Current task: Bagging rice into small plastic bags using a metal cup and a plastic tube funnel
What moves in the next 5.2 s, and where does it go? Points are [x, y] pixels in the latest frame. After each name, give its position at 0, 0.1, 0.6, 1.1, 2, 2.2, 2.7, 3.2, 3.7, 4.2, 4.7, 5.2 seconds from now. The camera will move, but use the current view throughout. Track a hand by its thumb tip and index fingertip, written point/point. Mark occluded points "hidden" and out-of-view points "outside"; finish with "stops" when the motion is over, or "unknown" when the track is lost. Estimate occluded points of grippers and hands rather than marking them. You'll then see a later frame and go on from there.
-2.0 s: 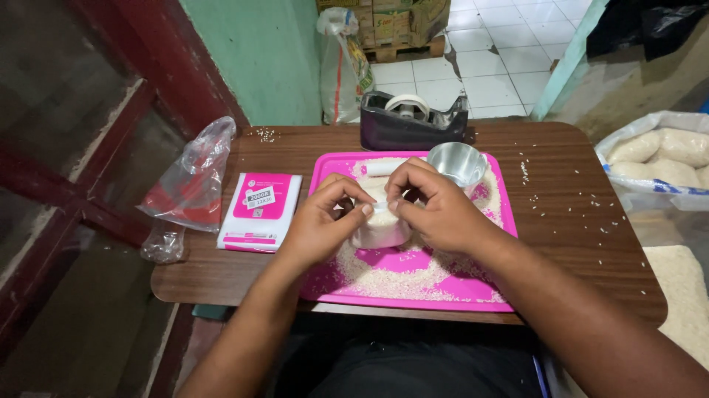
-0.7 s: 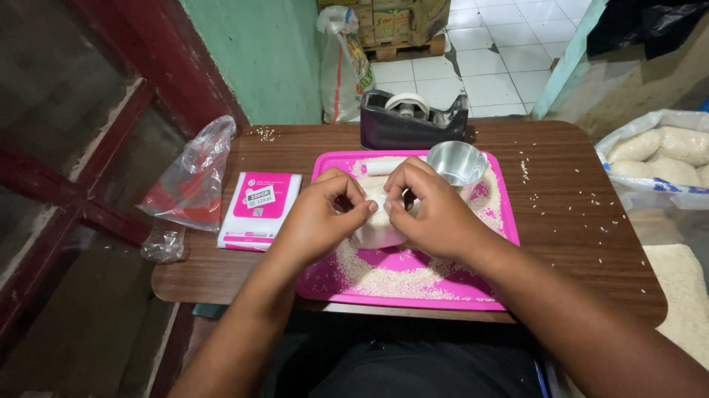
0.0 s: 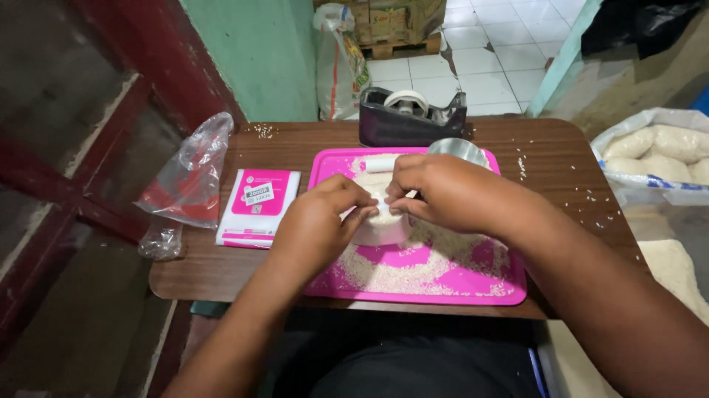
left hand: [369, 210]/[372, 208] [369, 211]/[370, 208] [364, 208]/[366, 210] [374, 209]/[369, 201] [375, 213]/[379, 203] [376, 221]/[377, 218] [376, 216]/[375, 210] [371, 206]/[370, 210] [373, 207]/[368, 215] [375, 206]/[370, 213] [374, 203]/[373, 211] [384, 212]/[375, 198]

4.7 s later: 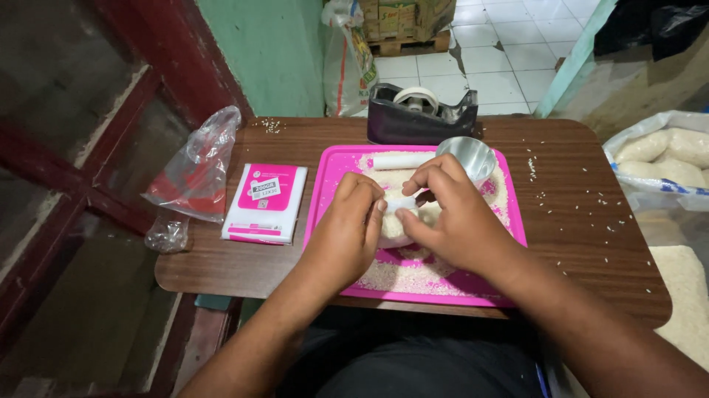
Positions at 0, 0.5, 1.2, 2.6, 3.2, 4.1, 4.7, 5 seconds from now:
small clear plastic bag of rice: [393, 226] [398, 225] [394, 226] [409, 231] [402, 229] [397, 226] stops
left hand: [380, 199]/[379, 208] [391, 209]/[382, 195] [385, 203]/[369, 215] [397, 208]/[386, 208] [384, 200]/[382, 190] [389, 227]/[389, 194] stops
right hand: [404, 213]/[410, 192] [406, 203]/[411, 202] [405, 196]/[411, 204] [414, 203]/[434, 216] [418, 206]/[403, 203] [407, 230]/[399, 199] [406, 241]/[411, 209] [428, 232]/[405, 219]

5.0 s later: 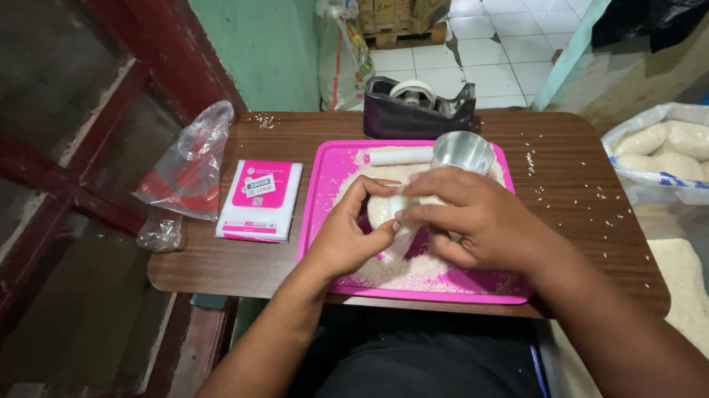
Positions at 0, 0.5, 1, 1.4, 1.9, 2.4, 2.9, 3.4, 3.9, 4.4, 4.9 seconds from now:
left hand: [394, 226]/[390, 194] [389, 216]/[395, 181] [386, 214]/[386, 192] [387, 219]/[385, 198] [387, 219]/[386, 195] [380, 222]/[380, 198] [379, 227]/[379, 201] stops
right hand: [428, 230]/[405, 216] [409, 231]/[409, 221] [410, 232]/[399, 215] [422, 239]/[395, 185] [422, 219]/[393, 174] [538, 117]/[521, 110] [466, 86]/[458, 102] [468, 89]/[465, 97] [490, 87]/[484, 95] [484, 103]/[484, 107] [459, 113]/[451, 118]

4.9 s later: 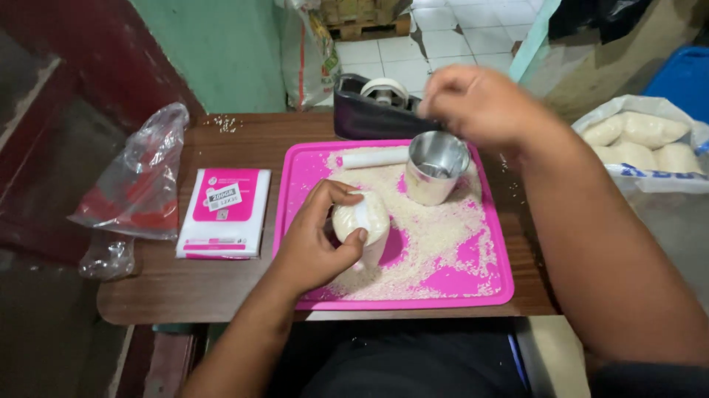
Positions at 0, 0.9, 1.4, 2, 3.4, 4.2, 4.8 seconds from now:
small clear plastic bag of rice: [362, 227] [354, 231] [347, 230] [353, 231] [365, 225] stops
right hand: [434, 111]/[427, 116] [357, 222]/[363, 224] [353, 224]/[363, 231] [354, 222]/[381, 221] [393, 224]/[398, 238] [465, 92]/[441, 88] [436, 87]/[429, 102]

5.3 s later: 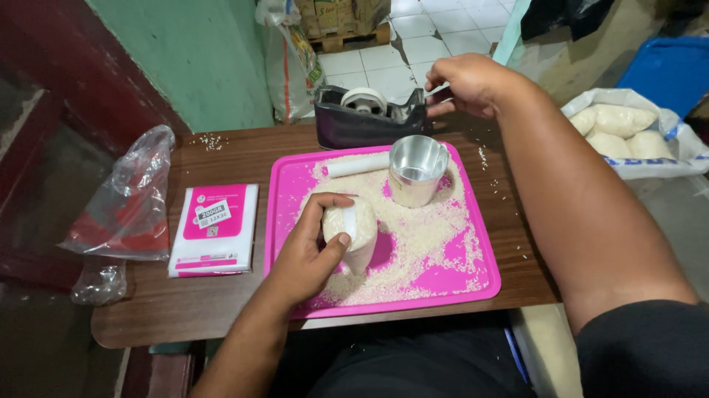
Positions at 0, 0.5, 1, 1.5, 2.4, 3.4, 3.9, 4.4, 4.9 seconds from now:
small clear plastic bag of rice: [352, 231] [352, 232] [351, 228] [351, 232] [352, 232] [353, 231] [353, 229] [367, 229] [359, 224]
left hand: [344, 238]/[346, 206] [343, 238]/[347, 206] [342, 235]/[347, 195] [344, 235]/[325, 193] [350, 239]/[331, 208] [335, 233]/[336, 208] [322, 225]/[338, 179] [380, 248]/[385, 188] [364, 229]/[361, 175]
right hand: [432, 77]/[428, 82] [432, 96]/[435, 103] [415, 94]/[416, 103] [344, 199]/[340, 209] [333, 201]/[353, 207] [369, 209]/[368, 199] [391, 224]/[377, 205] [424, 201]/[420, 175] [422, 204]/[418, 189]

